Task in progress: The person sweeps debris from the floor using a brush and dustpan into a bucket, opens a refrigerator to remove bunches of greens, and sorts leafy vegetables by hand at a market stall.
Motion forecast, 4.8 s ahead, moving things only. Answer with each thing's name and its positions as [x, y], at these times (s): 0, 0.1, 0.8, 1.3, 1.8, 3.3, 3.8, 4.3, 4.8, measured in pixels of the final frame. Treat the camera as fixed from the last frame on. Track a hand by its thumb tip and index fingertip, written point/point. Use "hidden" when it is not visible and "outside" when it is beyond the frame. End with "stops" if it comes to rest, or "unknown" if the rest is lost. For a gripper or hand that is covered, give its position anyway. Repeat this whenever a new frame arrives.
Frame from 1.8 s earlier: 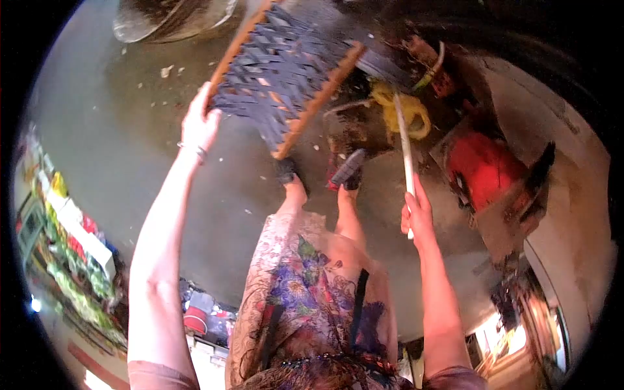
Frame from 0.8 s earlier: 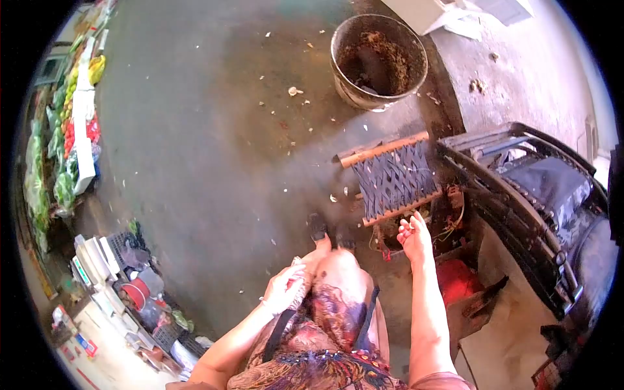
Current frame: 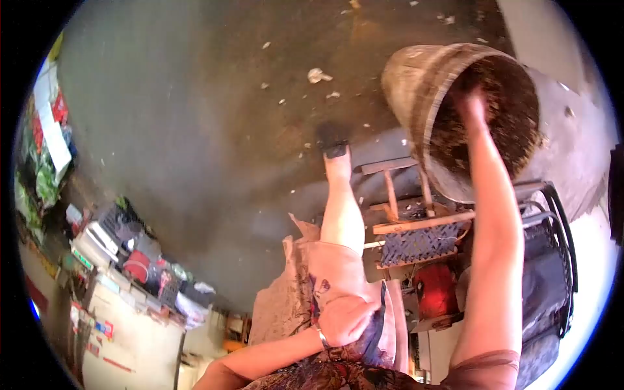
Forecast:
clear plastic bottle with red cap: hidden hidden [481, 177] [263, 328] [131, 301] [163, 302] [141, 284] [156, 310] [154, 298]
left hand: [369, 313]/[375, 305] [367, 313]/[374, 300] [324, 316]/[325, 315] [258, 336]/[257, 331] [356, 317]/[360, 311] [281, 350]/[281, 346] [248, 362]/[250, 358] [260, 347]/[260, 345] [233, 348]/[233, 346]
right hand: [448, 89]/[476, 81] [451, 81]/[466, 76] [483, 161]/[507, 130] [230, 331]/[243, 336] [125, 314]/[78, 270] [158, 307]/[135, 291] [138, 287]/[127, 279] [152, 314]/[141, 306] [149, 301]/[139, 292]

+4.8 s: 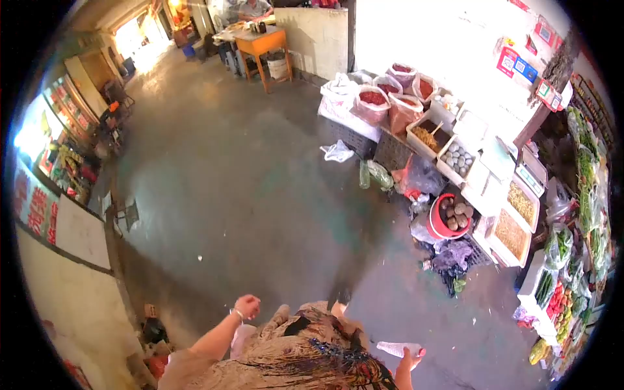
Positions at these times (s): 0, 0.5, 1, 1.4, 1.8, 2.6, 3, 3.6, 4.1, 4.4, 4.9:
clear plastic bottle with red cap: [400, 349] [384, 228] [399, 194] [419, 195] [410, 190] hidden hidden hidden hidden hidden hidden
left hand: [259, 304]/[261, 303] [271, 273]/[271, 272] [260, 206]/[261, 206] [295, 201]/[293, 203] [317, 199]/[316, 200] [287, 179]/[289, 179] [277, 140]/[278, 142] [307, 174]/[309, 176] [312, 151]/[314, 154] [315, 147]/[317, 149] [328, 154]/[330, 155]
right hand: [408, 349]/[422, 349] [392, 233]/[409, 227] [409, 199]/[411, 207] [427, 202]/[421, 205] [430, 191]/[430, 194] [389, 208]/[383, 211] [350, 194]/[350, 198] [330, 192]/[332, 194] [350, 188]/[351, 192] [350, 181]/[351, 185] [370, 186]/[371, 191]

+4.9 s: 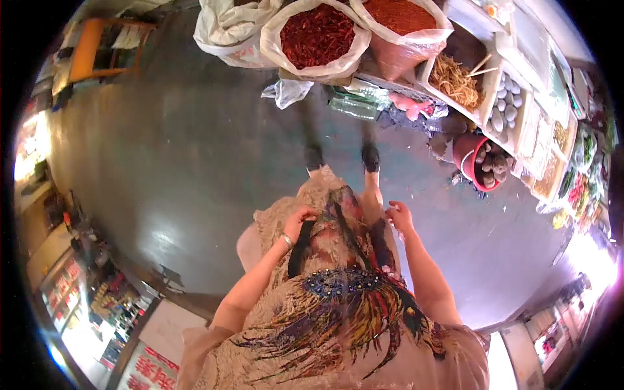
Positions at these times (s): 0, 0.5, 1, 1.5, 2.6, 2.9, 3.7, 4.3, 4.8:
green-tinted ribbed plastic bottle: [353, 106] [353, 106] [353, 106] [347, 116] [416, 119] hidden hidden hidden hidden
plastic bottle in whitish wrapping: [369, 93] [369, 93] [369, 93] [369, 93] [369, 93] [369, 93] [361, 116] [387, 133] [431, 118]
green plastic strap: hidden hidden [342, 96] [342, 96] [342, 96] [342, 96] [334, 112] [348, 122] [348, 122]
left hand: [314, 219]/[316, 214] [374, 206]/[375, 202] [374, 173]/[375, 171] [380, 179]/[380, 171] [388, 174]/[389, 169] [387, 175]/[388, 170] [386, 177]/[387, 173] [389, 179]/[391, 176] [391, 176]/[392, 173]
right hand: [388, 210]/[389, 204] [402, 175]/[405, 164] [368, 126]/[370, 105] [359, 137]/[367, 121] [415, 120]/[418, 117] [382, 111]/[382, 96] [376, 120]/[378, 104] [387, 154]/[391, 154] [435, 115]/[438, 119]

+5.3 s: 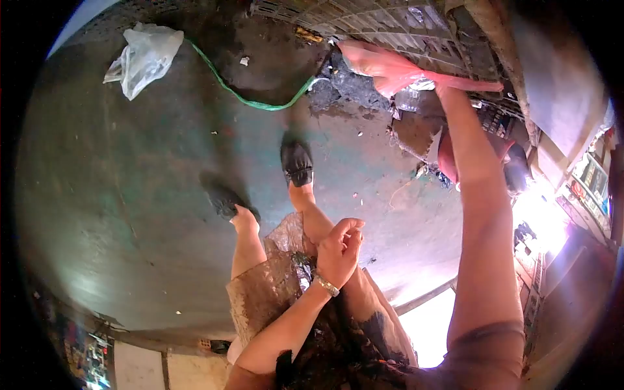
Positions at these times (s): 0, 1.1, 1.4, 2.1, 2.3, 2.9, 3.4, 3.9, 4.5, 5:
left hand: [358, 231]/[361, 223] [345, 235]/[346, 226] [313, 280]/[318, 271] outside outside outside unknown
right hand: [433, 42]/[436, 45] [389, 165]/[386, 153] [410, 298]/[405, 289] [480, 296]/[473, 283] [484, 287]/[478, 277] [442, 348]/[443, 332] [384, 381]/[382, 383] [456, 280]/[460, 269] unknown

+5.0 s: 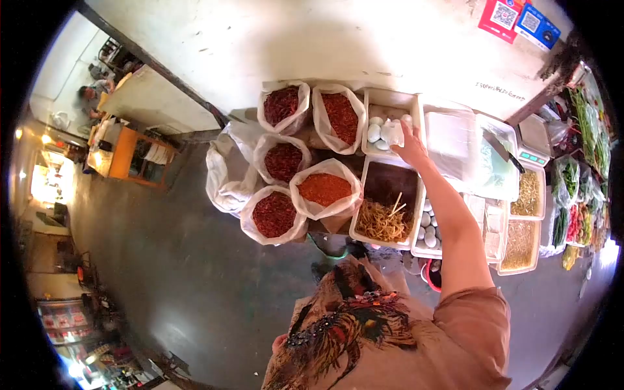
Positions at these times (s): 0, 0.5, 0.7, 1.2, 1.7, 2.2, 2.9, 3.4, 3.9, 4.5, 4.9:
small crumpled plastic bag: [395, 133] [395, 133] [410, 117] [401, 115] [398, 113] [398, 113] [398, 113] hidden hidden hidden hidden
left hand: [287, 335]/[288, 332] [295, 333]/[295, 329] [294, 333]/[295, 330] [293, 334]/[295, 331] [299, 324]/[300, 321] [302, 325]/[302, 322] [292, 356]/[292, 353] [304, 366]/[304, 363] [306, 360]/[305, 358] [351, 362]/[350, 360] [362, 369]/[360, 369]
right hand: [395, 149]/[403, 120] [399, 143]/[406, 128] [410, 122]/[420, 113] [403, 125]/[404, 108] [417, 143]/[417, 128] [383, 180]/[377, 172] [329, 257]/[331, 253] [290, 276]/[284, 270] [252, 279]/[252, 277] [230, 297]/[231, 296] [253, 318]/[254, 317]

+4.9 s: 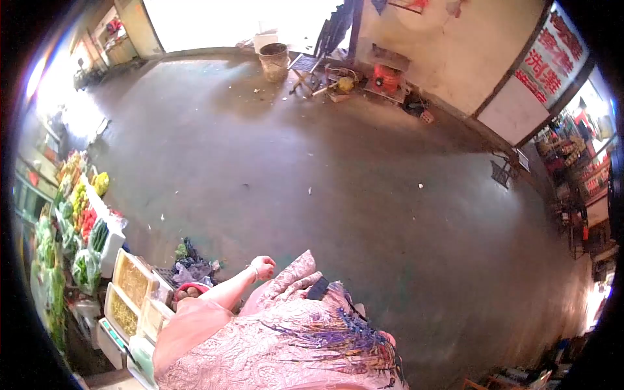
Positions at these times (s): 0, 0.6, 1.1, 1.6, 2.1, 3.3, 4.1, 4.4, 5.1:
broom with pale handle and grey bristles: [330, 87] [330, 87] [330, 87] [330, 87] [330, 87] [330, 87] [332, 61] [340, 64] [346, 82]
long-handled dark dustpan: [339, 96] [339, 96] [339, 96] [339, 96] [339, 96] [339, 96] [339, 96] [339, 96] [320, 102]
left hand: [271, 268]/[274, 266] [284, 250]/[287, 248] [298, 222]/[300, 220] [299, 146]/[301, 146] [318, 108]/[319, 109] [325, 80]/[326, 81] [324, 81]/[323, 82] [331, 64]/[326, 63] [319, 75]/[319, 76]
right hand: [378, 335]/[379, 331] [404, 288]/[403, 285] [418, 200]/[415, 199] [397, 170]/[394, 171] [394, 123]/[392, 125] [323, 77]/[324, 83] [325, 53]/[323, 53] [343, 50]/[339, 54] [350, 75]/[350, 76]

